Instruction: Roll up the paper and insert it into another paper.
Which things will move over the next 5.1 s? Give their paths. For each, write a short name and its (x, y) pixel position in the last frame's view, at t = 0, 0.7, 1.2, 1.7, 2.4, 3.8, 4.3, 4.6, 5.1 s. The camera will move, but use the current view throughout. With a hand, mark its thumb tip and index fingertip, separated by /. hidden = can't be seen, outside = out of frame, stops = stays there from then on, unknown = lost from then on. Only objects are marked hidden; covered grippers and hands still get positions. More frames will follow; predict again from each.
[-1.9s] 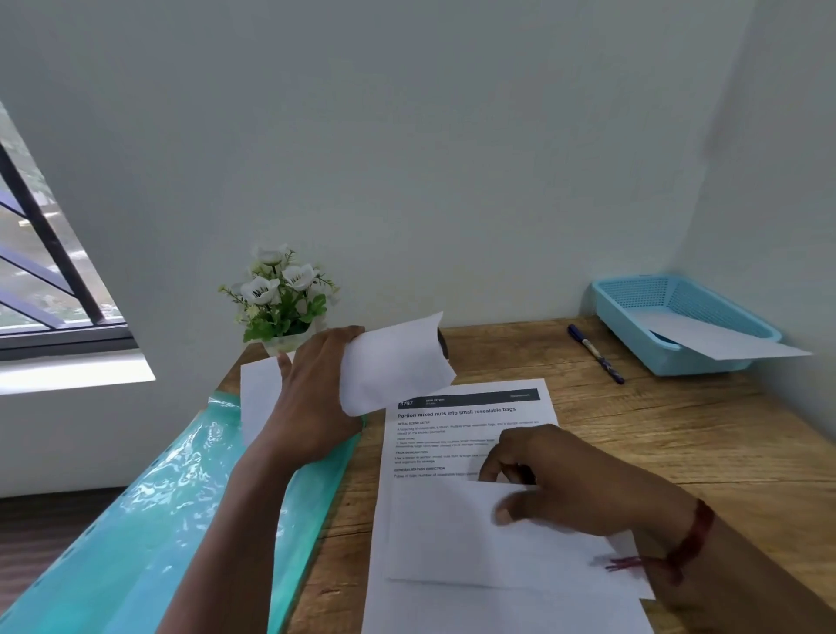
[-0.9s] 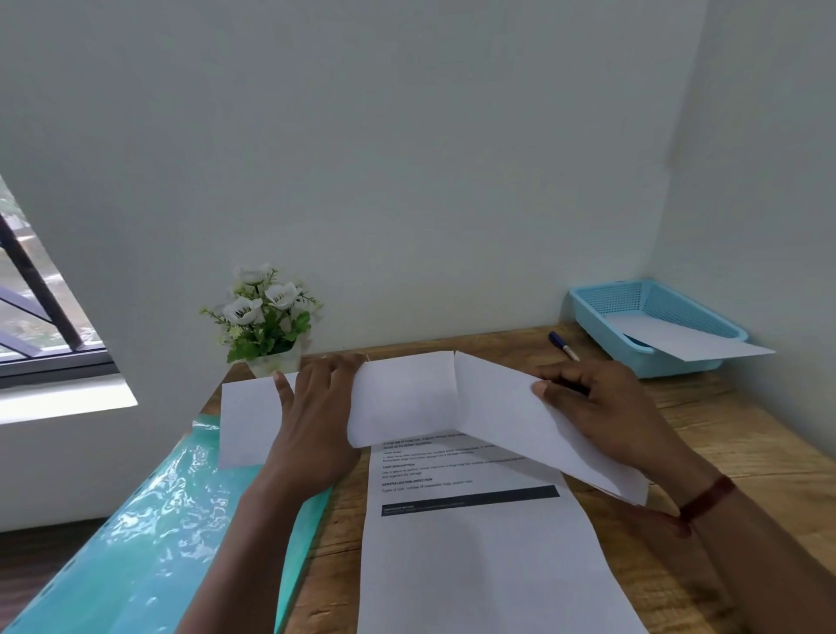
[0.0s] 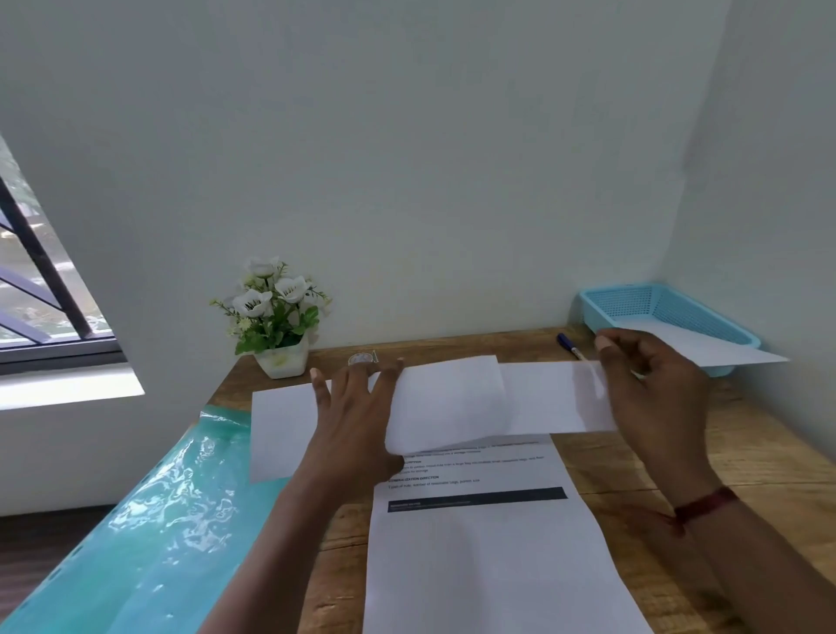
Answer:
long white envelope: (392, 412) (405, 411) (420, 418) (428, 422) (452, 425) (433, 504) (434, 512) (445, 461) (522, 355)
folded white paper: (538, 397) (529, 372) hidden hidden hidden hidden hidden hidden hidden
left hand: (405, 447)/(396, 349) (427, 443)/(402, 343) (444, 450)/(417, 345) (454, 457)/(434, 349) (459, 410)/(513, 422) (457, 362)/(463, 354) (465, 355)/(458, 344) (484, 287)/(486, 280) (435, 287)/(439, 275)
right hand: (604, 340)/(600, 332) (543, 380)/(543, 364) (530, 411)/(504, 386) (516, 440)/(499, 418) (542, 363)/(540, 322) (517, 389)/(505, 376) (509, 374)/(515, 352) (557, 338)/(544, 325) (557, 361)/(555, 298)

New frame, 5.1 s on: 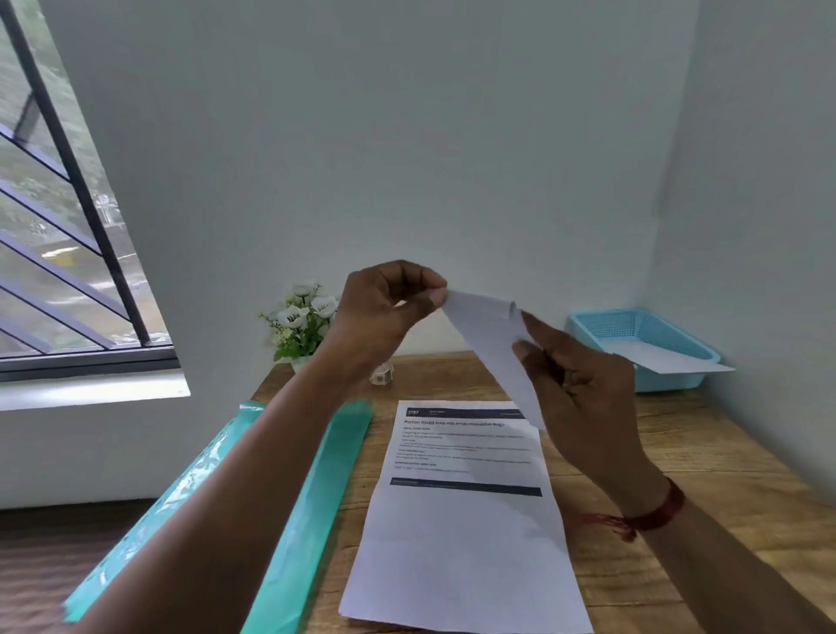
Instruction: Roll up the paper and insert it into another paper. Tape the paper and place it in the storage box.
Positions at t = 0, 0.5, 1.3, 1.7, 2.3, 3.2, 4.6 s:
long white envelope: (499, 346) (503, 475) (505, 488) (508, 488) (476, 494) (468, 490) (468, 490)
small roll of stamp stickers: (381, 375) (381, 375) (381, 375) (381, 375) (381, 375) (381, 375) (424, 334)
left hand: (440, 300)/(443, 291) (376, 448)/(388, 435) (390, 485)/(404, 449) (444, 499)/(426, 449) (459, 512)/(447, 454) (378, 386)/(384, 389) (425, 326)/(425, 339)
right hand: (522, 350)/(517, 306) (440, 528)/(392, 479) (413, 520)/(414, 465) (425, 534)/(423, 462) (490, 507)/(489, 444) (450, 419)/(442, 400) (506, 374)/(497, 369)

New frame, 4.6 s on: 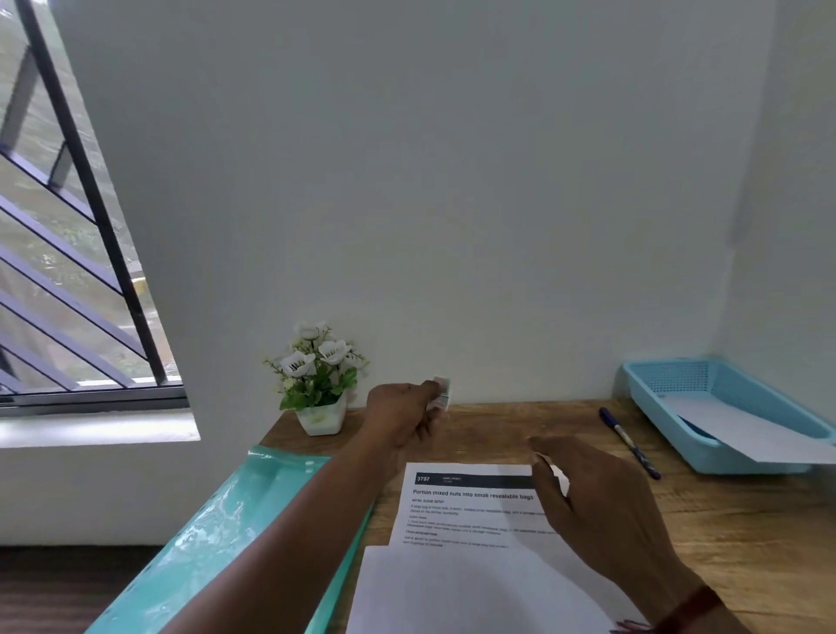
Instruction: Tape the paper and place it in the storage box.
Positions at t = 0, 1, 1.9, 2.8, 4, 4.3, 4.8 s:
small roll of stamp stickers: (439, 393) (462, 475) (461, 478) (399, 425) (396, 437) stops
small teal stamp sticker: hidden (463, 459) (480, 467) (514, 466) (528, 469) (544, 488) (627, 554)
left hand: (440, 383)/(440, 399) (465, 481)/(470, 481) (473, 503)/(470, 485) (396, 425)/(400, 421) (401, 423)/(401, 412) (530, 472)/(521, 452) (588, 549)/(584, 503)
right hand: (539, 460)/(528, 447) (483, 463)/(473, 448) (488, 468)/(483, 449) (520, 466)/(522, 460) (535, 468)/(536, 455) (544, 482)/(542, 473) (626, 545)/(625, 545)

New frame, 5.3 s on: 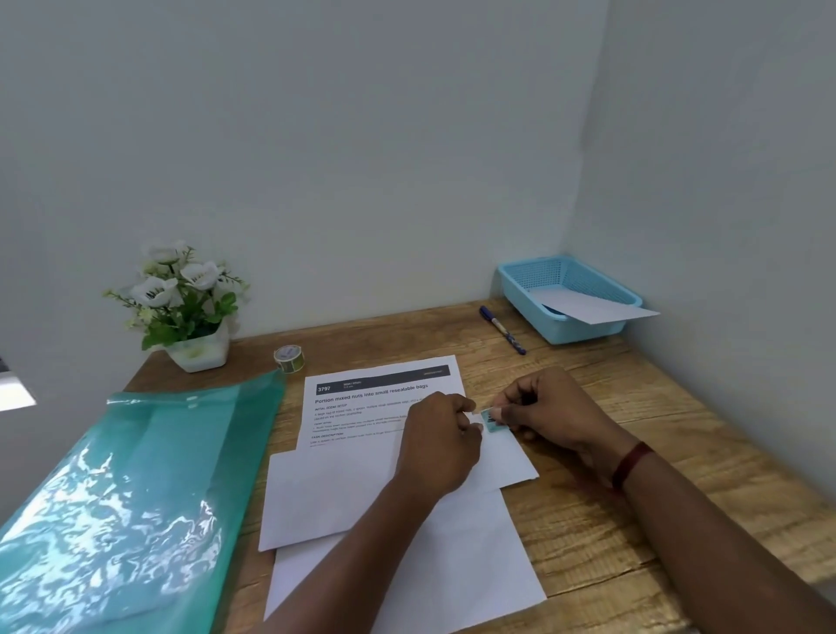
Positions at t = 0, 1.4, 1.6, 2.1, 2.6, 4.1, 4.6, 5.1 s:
long white envelope: (389, 477) (389, 477) (389, 477) (389, 477) (389, 477) (385, 491) (372, 497) (345, 483)
small teal stamp sticker: (492, 420) (489, 421) (489, 423) (490, 421) (489, 424) (479, 420) (476, 400) (433, 375)
left hand: (474, 414)/(473, 395) (490, 419)/(475, 396) (489, 425)/(474, 398) (493, 427)/(475, 398) (490, 432)/(469, 404) (301, 511)/(322, 429) (279, 474)/(295, 462) (261, 460)/(272, 455)
right hand: (498, 415)/(494, 413) (488, 406)/(500, 396) (482, 408)/(498, 395) (488, 436)/(496, 401) (488, 422)/(502, 403) (324, 580)/(331, 516) (347, 587)/(362, 564) (382, 526)/(412, 543)

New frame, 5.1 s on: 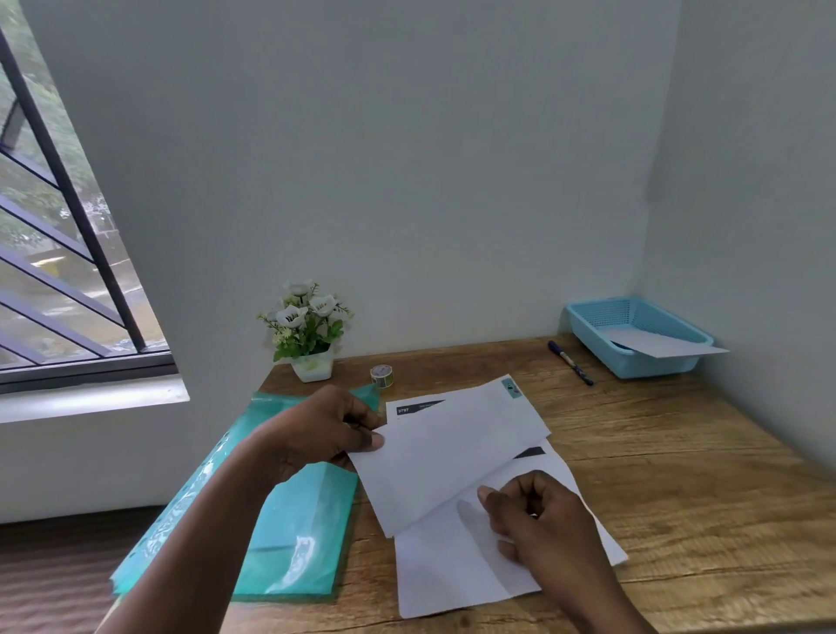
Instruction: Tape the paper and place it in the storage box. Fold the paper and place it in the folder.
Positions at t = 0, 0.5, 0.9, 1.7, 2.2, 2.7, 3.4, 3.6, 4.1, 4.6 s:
long white envelope: (451, 451) (477, 435) (540, 405) (672, 309) (657, 331) (658, 336) (651, 338) stops
printed sheet with black bars: (477, 516) (477, 516) (477, 516) (477, 516) (477, 516) (477, 516) (477, 516) (477, 516) (477, 516) (432, 407)
small teal stamp sticker: (511, 388) (510, 356) (538, 316) (622, 273) hidden hidden hidden hidden hidden hidden
left hand: (378, 442)/(384, 440) (414, 452)/(419, 448) (489, 461)/(486, 437) (669, 342)/(652, 329) (669, 348)/(643, 342) (665, 347)/(640, 346) (588, 332)/(601, 325) (508, 353)/(514, 351) (428, 402)/(415, 375) (436, 424)/(409, 374)
right hand: (473, 493)/(495, 515) (474, 484)/(498, 465) (559, 439)/(559, 404) (715, 310)/(710, 311) (692, 326)/(694, 333) (695, 328)/(700, 334) (670, 322)/(666, 321) (580, 366)/(579, 362) (462, 409)/(463, 371) (463, 414)/(467, 370)

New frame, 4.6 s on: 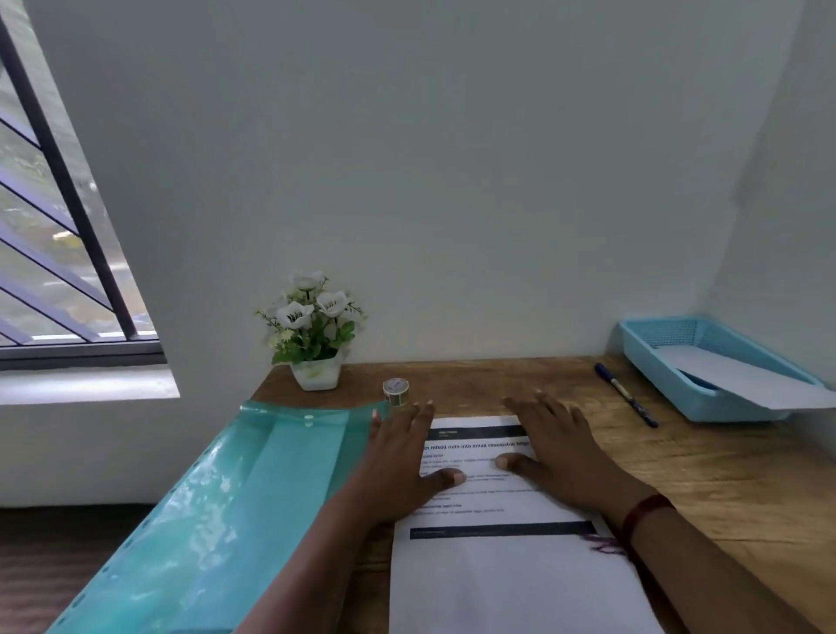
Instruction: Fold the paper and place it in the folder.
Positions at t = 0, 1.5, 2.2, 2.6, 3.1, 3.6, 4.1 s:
printed sheet with black bars: (503, 543) (500, 606) (511, 573) (517, 573) (498, 527) (497, 517) (493, 528)
left hand: (462, 466)/(431, 397) (475, 502)/(471, 451) (468, 512)/(453, 431) (467, 513)/(451, 435) (459, 467)/(446, 390) (445, 454)/(456, 440) (466, 499)/(461, 460)
right hand: (496, 454)/(502, 397) (479, 520)/(474, 456) (502, 502)/(493, 442) (499, 508)/(489, 430) (511, 472)/(503, 419) (519, 453)/(503, 444) (502, 498)/(492, 450)

